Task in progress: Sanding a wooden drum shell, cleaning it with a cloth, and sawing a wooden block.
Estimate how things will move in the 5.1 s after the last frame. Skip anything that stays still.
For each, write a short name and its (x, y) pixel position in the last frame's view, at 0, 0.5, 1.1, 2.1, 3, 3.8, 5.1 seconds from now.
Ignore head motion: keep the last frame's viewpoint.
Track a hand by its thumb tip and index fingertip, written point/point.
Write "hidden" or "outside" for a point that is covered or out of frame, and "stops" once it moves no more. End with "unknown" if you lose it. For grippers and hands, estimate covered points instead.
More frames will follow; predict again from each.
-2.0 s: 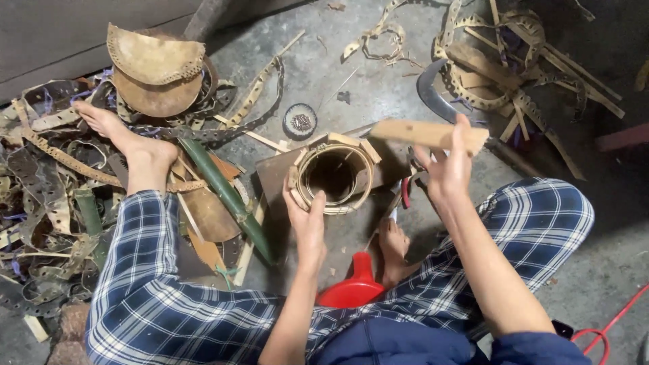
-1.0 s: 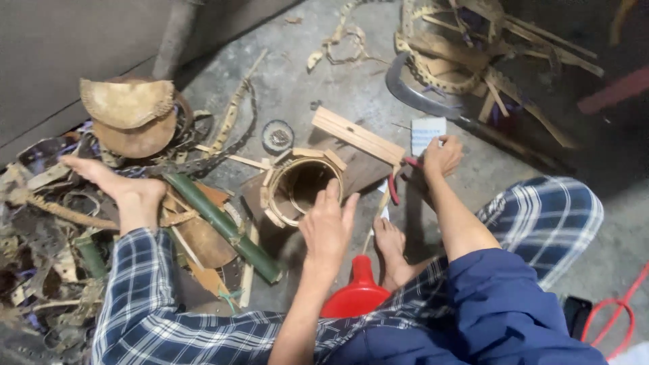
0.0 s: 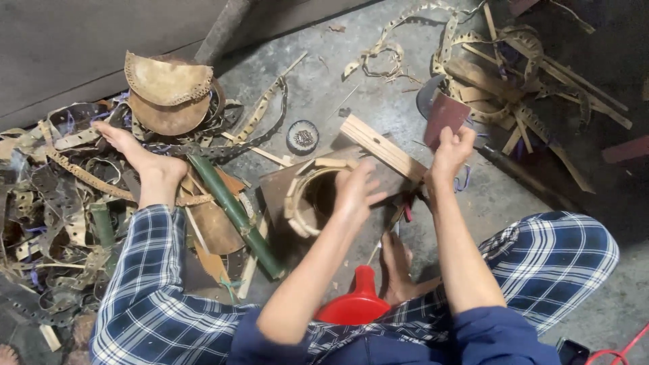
wooden slatted drum shell: (318, 197) (315, 198) (314, 196) (316, 197) (316, 198) (325, 200) (329, 213)
sandpaper piece, maroon with white printed back: (446, 121) (349, 160) (371, 168) (360, 178) (375, 174) (353, 178) (351, 179)
left hand: (373, 164)/(357, 169) (309, 224)/(311, 202) (278, 202)/(327, 202) (289, 199)/(330, 203) (286, 198)/(332, 205) (300, 198)/(339, 206) (358, 243)/(353, 234)
right hand: (450, 130)/(454, 127) (360, 175)/(349, 169) (371, 194)/(356, 183) (359, 206)/(349, 191) (382, 213)/(362, 188) (362, 199)/(348, 185) (366, 203)/(347, 191)

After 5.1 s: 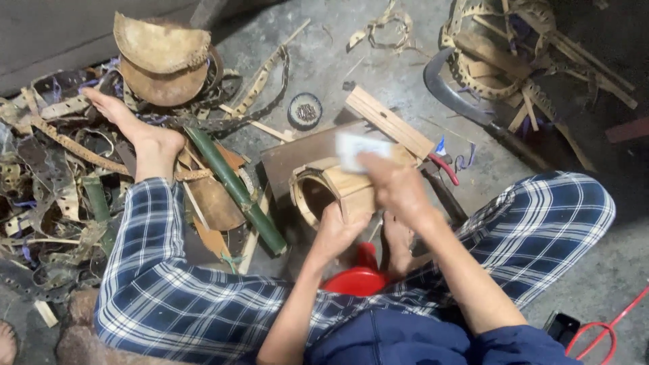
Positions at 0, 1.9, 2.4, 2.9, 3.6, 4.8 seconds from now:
wooden slatted drum shell: (340, 187) hidden hidden (323, 184) (322, 174) (325, 170)
sandpaper piece, maroon with white printed back: (363, 152) (366, 152) (366, 165) (368, 151) (355, 178) (372, 139)
right hand: (378, 177)/(358, 164) (357, 183)/(358, 159) (363, 195)/(367, 166) (366, 167)/(358, 153) (367, 181)/(347, 190) (379, 143)/(369, 148)

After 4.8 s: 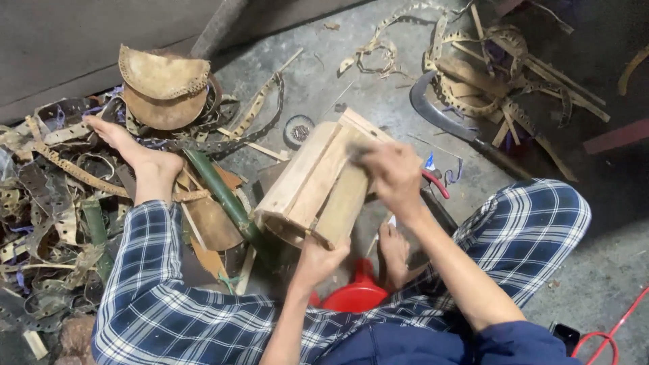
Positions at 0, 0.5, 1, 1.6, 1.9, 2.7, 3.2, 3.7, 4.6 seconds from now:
wooden slatted drum shell: (316, 185) (321, 183) (320, 190) (323, 188) (322, 188) (322, 189) (335, 205) (332, 210) (330, 199)
sandpaper piece, maroon with white printed back: (358, 153) (328, 225) (347, 172) (350, 171) (341, 192) (403, 99) (398, 147) (395, 150) (395, 156)
left hand: (356, 245)/(347, 220) (351, 250)/(341, 230) (352, 254)/(349, 239) (351, 256)/(348, 228) (353, 253)/(347, 219) (355, 250)/(344, 220) (332, 220)/(320, 198) (311, 206)/(319, 195) (352, 235)/(348, 209)
right hand: (364, 156)/(356, 161) (343, 226)/(325, 214) (358, 171)/(356, 179) (363, 167)/(363, 170) (358, 206)/(338, 190) (406, 123)/(404, 117) (403, 149)/(400, 150) (401, 151)/(397, 153) (399, 152)/(396, 156)

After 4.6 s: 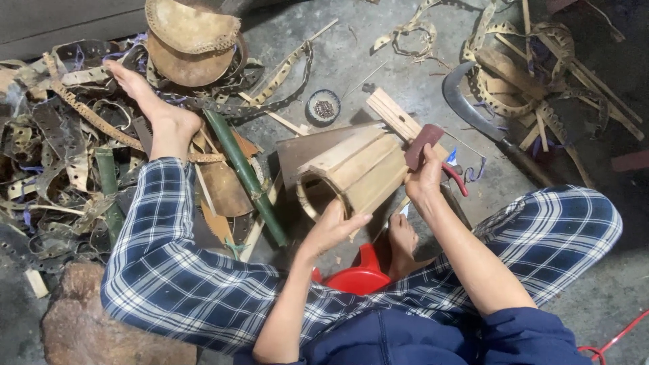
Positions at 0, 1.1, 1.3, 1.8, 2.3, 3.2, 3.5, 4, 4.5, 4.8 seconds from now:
wooden slatted drum shell: (351, 180) (338, 173) stops
sandpaper piece, maroon with white printed back: (423, 146) (354, 161) (379, 138) (399, 128) (374, 126) (371, 134) (374, 126) (355, 153) (353, 155) (355, 149)
left hand: (373, 220)/(371, 193) (355, 202)/(343, 176) (353, 205)/(341, 176) (355, 204)/(338, 174) (347, 196)/(338, 177) (354, 200)/(346, 179) (352, 202)/(344, 182) (345, 197)/(338, 177) stops
right hand: (428, 142)/(423, 146) (368, 170)/(361, 170) (387, 150)/(382, 150) (404, 138)/(401, 138) (374, 151)/(372, 139) (381, 156)/(367, 149) (380, 145)/(368, 141) (369, 176)/(354, 167) (370, 181)/(348, 170) (371, 174)/(354, 166)

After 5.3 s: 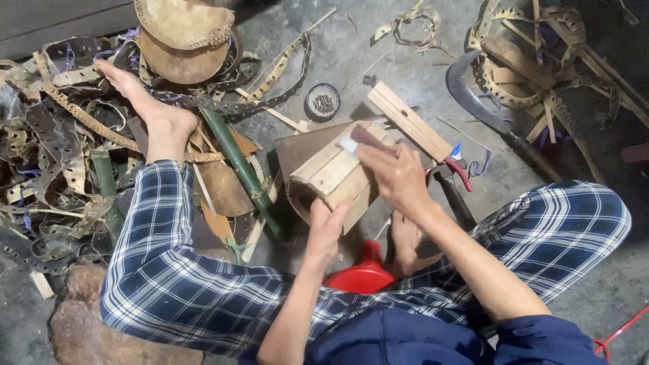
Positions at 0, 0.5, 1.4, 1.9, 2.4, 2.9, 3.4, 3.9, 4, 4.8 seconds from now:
sandpaper piece, maroon with white printed back: (361, 140) (354, 146) (385, 129) (395, 122) (381, 135) (376, 136) (376, 147) (380, 150) (360, 174) (365, 156)
left hand: (353, 199)/(353, 184) (350, 197)/(342, 175) (361, 206)/(349, 204) (357, 205)/(349, 192) (357, 210)/(347, 195) (356, 209)/(348, 196) (360, 207)/(355, 205) (359, 207)/(356, 207) (358, 203)/(359, 204) (356, 210)/(356, 213)
right hand: (374, 164)/(354, 156) (373, 172)/(351, 164) (389, 148)/(386, 131) (390, 146)/(397, 123) (393, 151)/(374, 145) (382, 157)/(363, 147) (377, 172)/(359, 163) (380, 174)/(368, 167) (361, 204)/(344, 192) (362, 182)/(347, 173)

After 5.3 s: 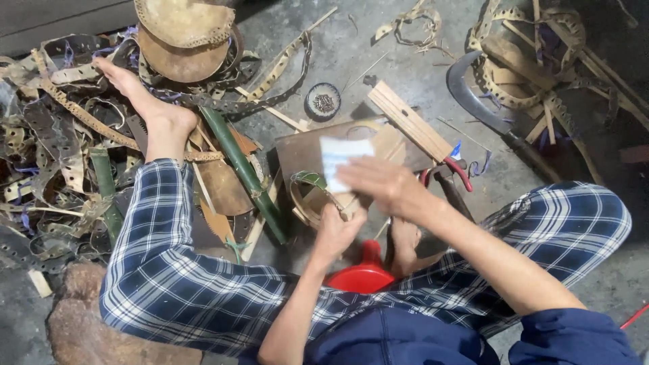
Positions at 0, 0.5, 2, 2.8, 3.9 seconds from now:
wooden slatted drum shell: (347, 174) (343, 180) (338, 162) (340, 147) (329, 150)
sandpaper piece, maroon with white printed back: (346, 162) (372, 143) (376, 139) (348, 177) (363, 129)
left hand: (363, 214)/(357, 221) (366, 204)/(358, 211) (315, 165)/(322, 165) (301, 169)/(316, 155) (272, 169)/(295, 154)
right hand: (367, 186)/(343, 180) (381, 165)/(366, 157) (385, 160)/(368, 147) (348, 203)/(337, 192) (373, 157)/(361, 140)

